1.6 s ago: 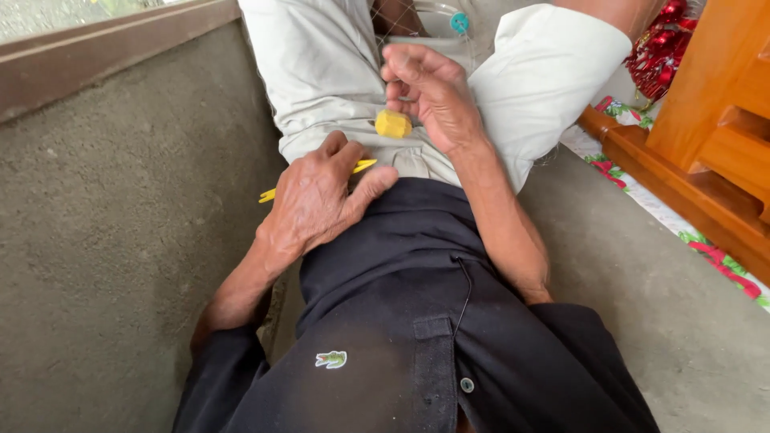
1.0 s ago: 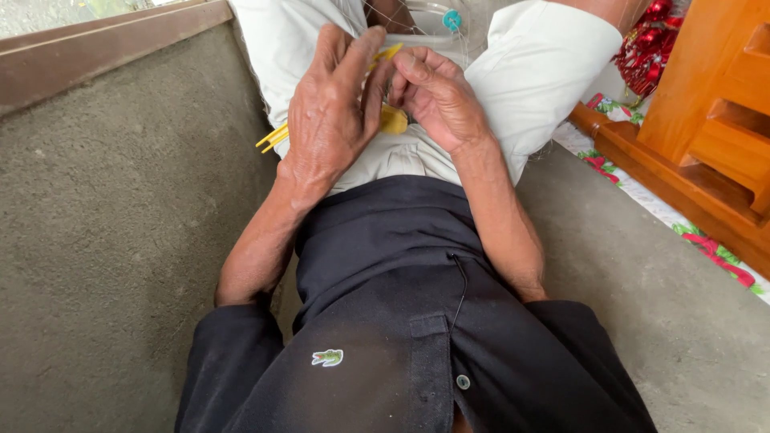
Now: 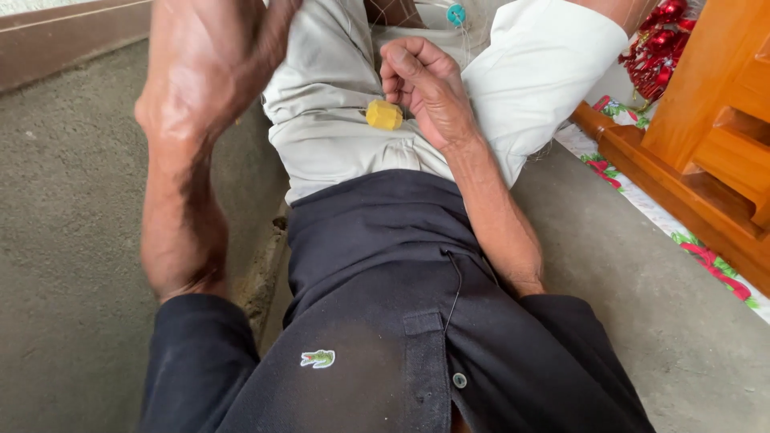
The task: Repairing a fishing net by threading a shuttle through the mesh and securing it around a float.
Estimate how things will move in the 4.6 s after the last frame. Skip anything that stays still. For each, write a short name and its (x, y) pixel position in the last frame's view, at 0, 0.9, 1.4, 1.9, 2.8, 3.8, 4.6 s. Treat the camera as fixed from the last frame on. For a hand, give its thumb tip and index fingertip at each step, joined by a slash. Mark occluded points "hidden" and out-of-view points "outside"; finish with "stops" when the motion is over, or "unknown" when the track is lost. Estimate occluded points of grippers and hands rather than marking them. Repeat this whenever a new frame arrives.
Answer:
yellow netting shuttle: (296, 109) (180, 230) (415, 199) (315, 87) hidden (344, 53) (323, 116)
clear nylon fishing net: (419, 29) (407, 24) (411, 28) (411, 23) (427, 19) (429, 11) (407, 29)
left hand: outside (210, 219)/(232, 229) (446, 202)/(432, 201) (359, 61)/(341, 70) outside (400, 63)/(389, 68) (360, 109)/(371, 89)
right hand: (396, 58)/(386, 55) (401, 68)/(395, 64) (400, 72)/(395, 73) (412, 59)/(407, 66) (408, 51)/(401, 54) (407, 46)/(401, 46) (454, 25)/(413, 5)

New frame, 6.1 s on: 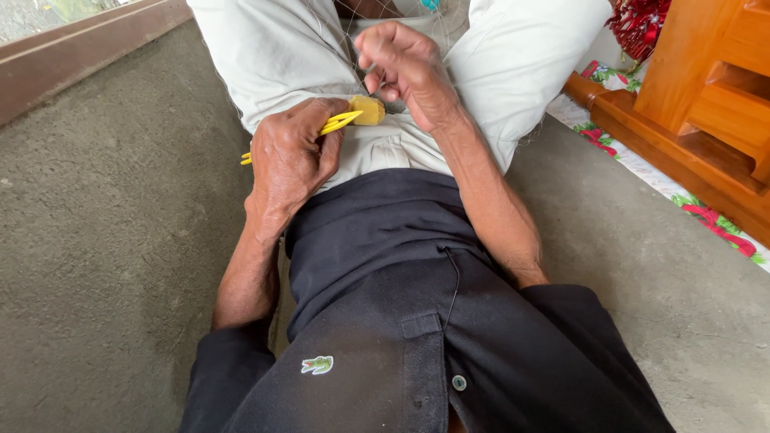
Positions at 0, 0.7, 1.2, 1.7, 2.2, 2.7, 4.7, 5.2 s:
yellow netting shuttle: (302, 136) (301, 138) (301, 139) (325, 163) (316, 41) (232, 33) hidden hidden
clear nylon fishing net: (391, 22) (392, 23) (392, 25) (394, 20) (414, 20) (400, 20) (395, 17) (392, 15)
left hand: (333, 130)/(345, 111) (329, 134)/(345, 114) (330, 135)/(345, 116) (360, 145)/(366, 131) (373, 16)/outside (325, 35)/(342, 20) unknown
right hand: (372, 46)/(362, 46) (370, 56)/(366, 61) (369, 53)/(368, 58) (368, 85)/(379, 46) (387, 52)/(379, 55) (386, 45)/(379, 57) (389, 35)/(372, 59) (385, 34)/(374, 62)

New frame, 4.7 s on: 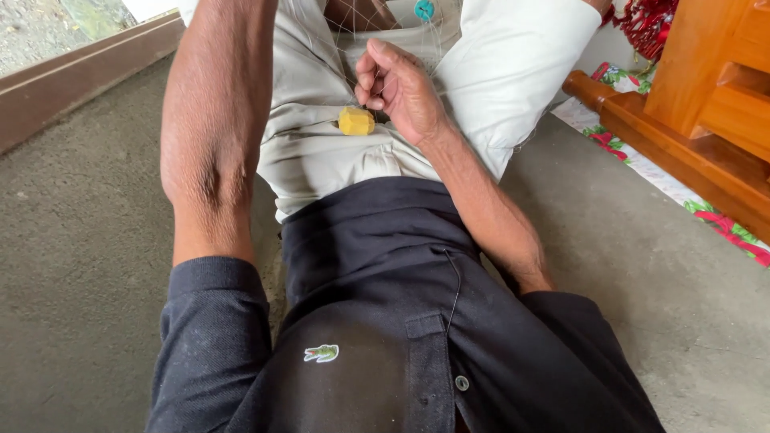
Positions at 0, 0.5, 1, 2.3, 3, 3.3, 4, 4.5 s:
yellow netting shuttle: hidden hidden hidden (304, 192) (285, 159) (250, 121) (262, 85) (258, 130)
clear nylon fishing net: (385, 30) (382, 28) (379, 27) (370, 55) (378, 57) (375, 60) (380, 63) (373, 62)
right hand: (380, 47)/(364, 70) (376, 47)/(366, 73) (370, 48)/(360, 67) (359, 94)/(405, 130) (365, 110)/(363, 110) (362, 113)/(362, 113) (370, 116)/(367, 108) (371, 121)/(371, 119)

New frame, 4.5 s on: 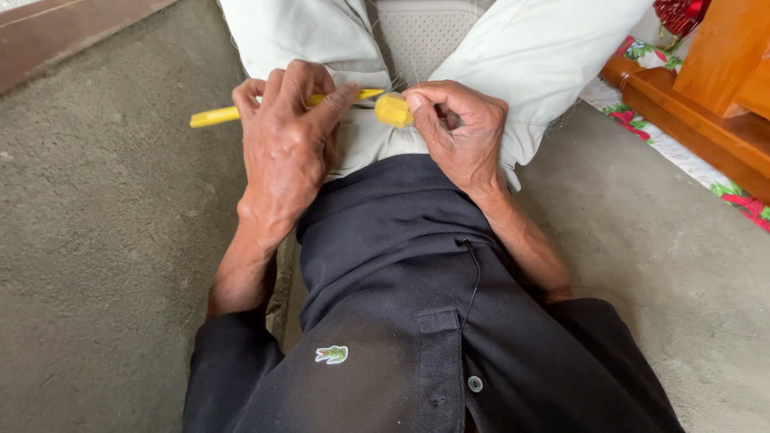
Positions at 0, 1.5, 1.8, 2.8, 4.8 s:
yellow netting shuttle: (288, 106) (262, 46) (306, 20) (428, 82) hidden
yellow net float: (393, 109) (400, 97) (402, 95) hidden (396, 103)
clear nylon fishing net: (419, 34) (426, 19) (434, 17) (426, 1) (432, 9)
left hand: (350, 93)/(360, 82) (338, 45)/(350, 39) (363, 51)/(384, 41) (487, 96)/(481, 107) unknown
right hand: (410, 100)/(411, 98) (421, 77)/(408, 68) (429, 73)/(416, 74) (450, 85)/(431, 67) (404, 75)/(411, 40)

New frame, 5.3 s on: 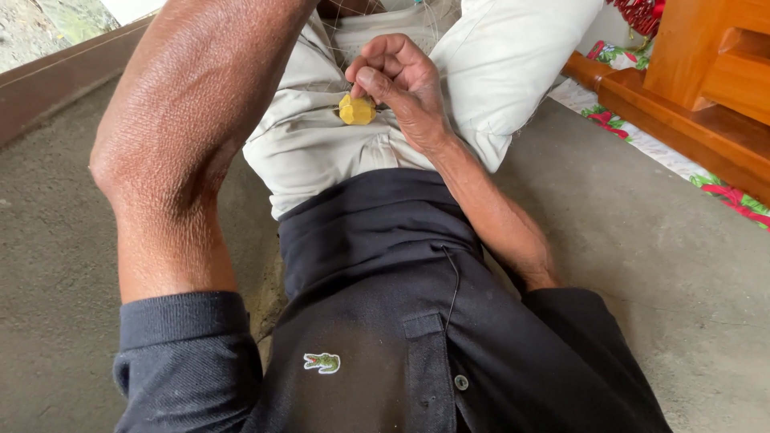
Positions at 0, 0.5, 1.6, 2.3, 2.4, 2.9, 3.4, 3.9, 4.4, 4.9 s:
yellow netting shuttle: hidden hidden (260, 103) (318, 65) (340, 59) (319, 51) (300, 44) (273, 72) (246, 101) (249, 163)
clear nylon fishing net: (385, 22) (389, 24) (378, 30) (405, 29) (413, 27) (380, 23) (388, 26) (401, 30) (369, 44) (375, 43)
right hand: (361, 82)/(364, 56) (362, 87)/(363, 73) (365, 74)/(361, 79) (375, 68)/(365, 65) (380, 76)/(380, 75) (366, 64)/(363, 70) (353, 81)/(355, 63) (352, 70)/(357, 77) (373, 98)/(370, 65) (373, 79)/(367, 59)

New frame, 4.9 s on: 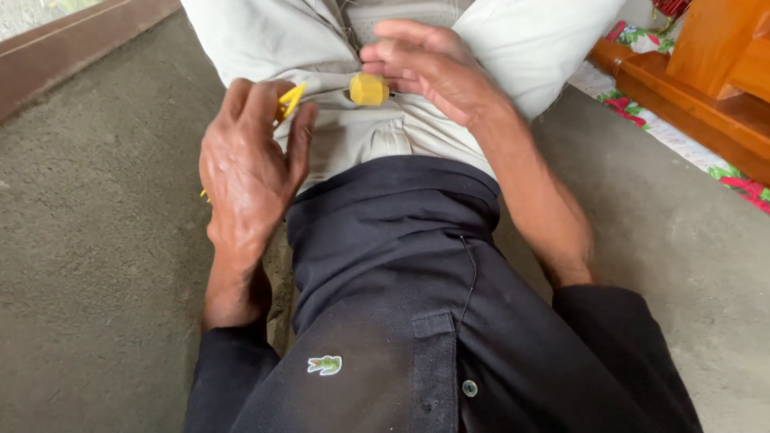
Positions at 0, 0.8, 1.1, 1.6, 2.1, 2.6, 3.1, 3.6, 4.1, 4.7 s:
yellow netting shuttle: (253, 141) (363, 161) (343, 162) (237, 77) (330, 15) (340, 24) (351, 49) (407, 165) (504, 164) (415, 24)
yellow net float: (368, 89) (367, 111) (371, 109) (371, 106) (365, 102) (365, 102) (369, 97) (363, 104) (363, 105) hidden
clear nylon fishing net: (391, 17) (395, 33) (394, 24) (392, 25) (399, 16) (405, 14) (427, 15) (389, 20) (388, 17) hidden
left hand: (310, 99)/(288, 96) (399, 150)/(404, 106) (365, 162)/(366, 106) (312, 66)/(301, 44) (345, 44)/(330, 42) (343, 47)/(340, 56) (357, 84)/(396, 72) (435, 203)/(455, 207) (566, 175)/(585, 167) (479, 30)/(512, 8)
right hand: (388, 56)/(381, 35) (394, 84)/(376, 87) (386, 88)/(379, 87) (387, 89)/(380, 84) (381, 88)/(376, 84) (378, 89)/(374, 85) (387, 79)/(376, 59) (385, 83)/(377, 85) (387, 91)/(379, 90) (390, 79)/(389, 90)

